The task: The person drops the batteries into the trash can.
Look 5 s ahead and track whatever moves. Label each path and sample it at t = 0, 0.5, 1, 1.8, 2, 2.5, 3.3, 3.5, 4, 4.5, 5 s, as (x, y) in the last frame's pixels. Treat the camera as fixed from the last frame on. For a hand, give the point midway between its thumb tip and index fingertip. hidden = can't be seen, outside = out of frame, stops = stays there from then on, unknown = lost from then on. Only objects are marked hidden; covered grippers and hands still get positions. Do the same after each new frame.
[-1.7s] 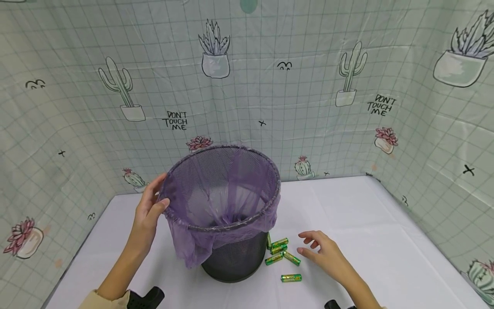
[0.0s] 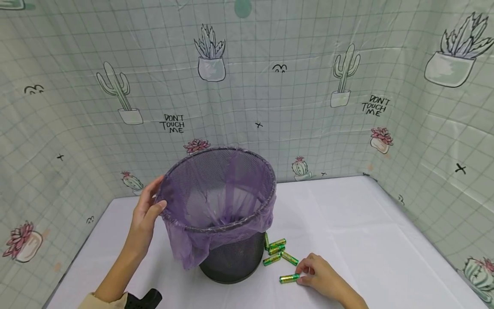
green and yellow battery: (289, 279) (289, 264) (293, 230) (282, 198) (272, 197) (258, 198) hidden hidden hidden hidden hidden
right hand: (297, 276) (298, 264) (301, 233) (293, 204) (284, 203) (272, 201) (271, 199) (280, 199) (290, 208) (293, 230) (293, 251)

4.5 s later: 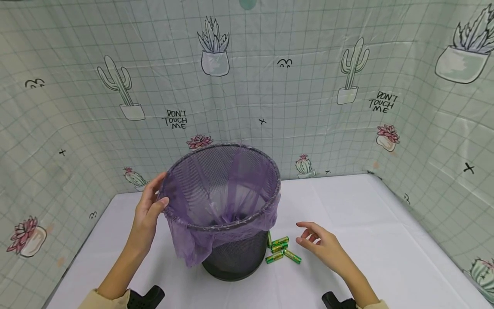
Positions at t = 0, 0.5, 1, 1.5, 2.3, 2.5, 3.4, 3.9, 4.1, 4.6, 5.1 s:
green and yellow battery: (293, 256) (293, 256) (292, 256) (293, 256) (295, 254) (297, 246) (296, 196) (275, 190) (268, 189) (260, 194) hidden
right hand: (296, 229) (296, 250) (298, 256) (301, 259) (302, 254) (304, 247) (304, 203) (286, 198) (280, 198) (271, 197) (270, 196)

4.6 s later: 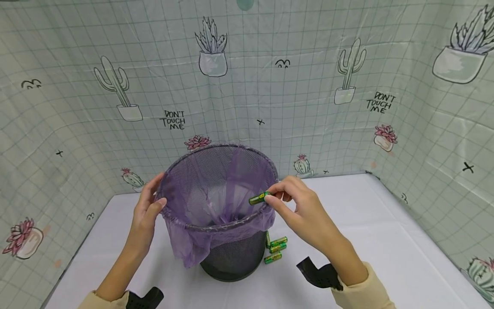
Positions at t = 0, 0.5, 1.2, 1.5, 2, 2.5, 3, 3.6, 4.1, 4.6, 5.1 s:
green and yellow battery: (278, 248) (278, 248) (278, 248) (278, 248) (278, 248) (278, 248) (278, 248) (281, 254) stops
right hand: (269, 200) (269, 198) (285, 200) (287, 210) (287, 224) (285, 234) (287, 238) (288, 243) stops

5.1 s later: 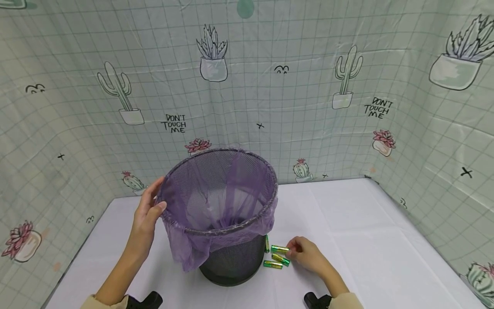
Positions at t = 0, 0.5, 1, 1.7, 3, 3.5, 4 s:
green and yellow battery: (280, 250) (284, 233) (290, 213) (290, 193) (258, 205) hidden hidden
right hand: (289, 249) (292, 236) (297, 217) (300, 199) (267, 203) (268, 203) (284, 201)

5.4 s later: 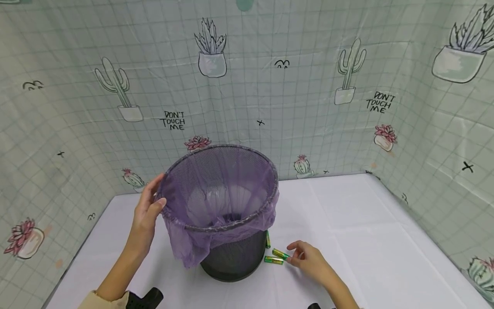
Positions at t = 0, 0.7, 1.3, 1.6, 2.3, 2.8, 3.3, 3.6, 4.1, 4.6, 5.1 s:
green and yellow battery: (281, 255) (281, 255) (282, 254) (283, 253) (286, 239) (292, 222) (299, 204) (297, 197) (275, 195) (254, 199) (256, 207)
right hand: (288, 253) (291, 258) (291, 258) (292, 256) (294, 241) (300, 226) (306, 210) (304, 203) (287, 202) (269, 203) (264, 203)

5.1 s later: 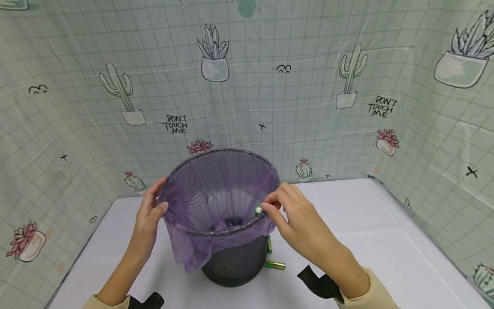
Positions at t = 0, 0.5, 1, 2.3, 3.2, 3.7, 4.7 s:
green and yellow battery: (276, 265) (276, 265) (276, 265) (276, 265) (275, 265) (278, 263) (290, 220)
right hand: (266, 207) (274, 204) (289, 218) (284, 263) (284, 266) (287, 263) (300, 222)

